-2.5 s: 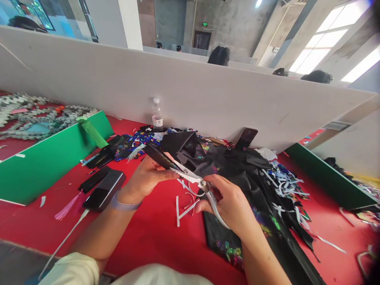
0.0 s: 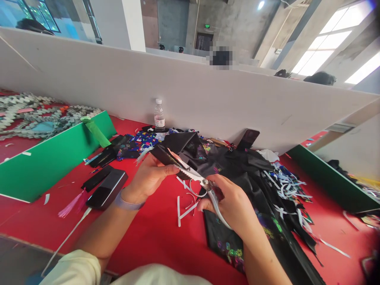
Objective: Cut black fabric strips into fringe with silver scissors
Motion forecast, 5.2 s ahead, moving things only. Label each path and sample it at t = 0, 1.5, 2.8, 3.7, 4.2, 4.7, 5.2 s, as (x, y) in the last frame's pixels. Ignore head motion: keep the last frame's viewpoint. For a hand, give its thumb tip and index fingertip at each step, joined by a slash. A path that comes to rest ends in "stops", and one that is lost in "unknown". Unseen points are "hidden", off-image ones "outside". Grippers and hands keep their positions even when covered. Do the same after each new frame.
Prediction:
black fabric strip with pale fringe: (167, 159) (170, 161) (171, 162) (173, 164) stops
left hand: (180, 167)/(177, 161) (185, 169)/(181, 167) (186, 170)/(180, 167) (187, 171)/(181, 171) (183, 169)/(178, 163) stops

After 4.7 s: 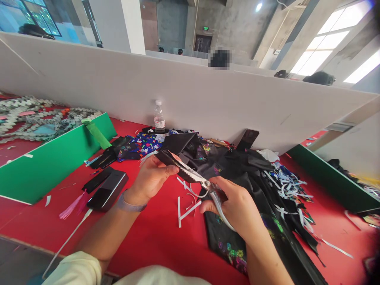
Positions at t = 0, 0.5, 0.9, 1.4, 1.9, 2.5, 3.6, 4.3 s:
left hand: (181, 169)/(176, 162) (182, 169)/(178, 163) (185, 171)/(182, 167) (183, 171)/(180, 166) (184, 171)/(181, 165) (187, 174)/(183, 169) (185, 172)/(180, 169) (179, 165)/(176, 160)

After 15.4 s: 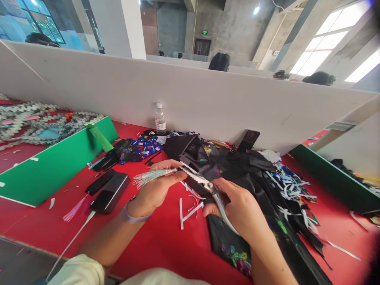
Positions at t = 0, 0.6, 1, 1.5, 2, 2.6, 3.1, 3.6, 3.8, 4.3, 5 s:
left hand: (184, 173)/(181, 167) (188, 176)/(187, 170) (187, 176)/(186, 171) (192, 177)/(190, 176) (188, 175)/(184, 168) (188, 175)/(190, 173) (191, 177)/(191, 175) stops
right hand: (203, 199)/(211, 191) (202, 199)/(209, 189) (202, 199)/(210, 190) (199, 200)/(209, 190) (200, 203)/(209, 188) (199, 201)/(209, 191) (197, 200)/(208, 190) (198, 199)/(209, 191) (199, 198)/(207, 189) (195, 200)/(209, 192) (195, 203)/(208, 192)

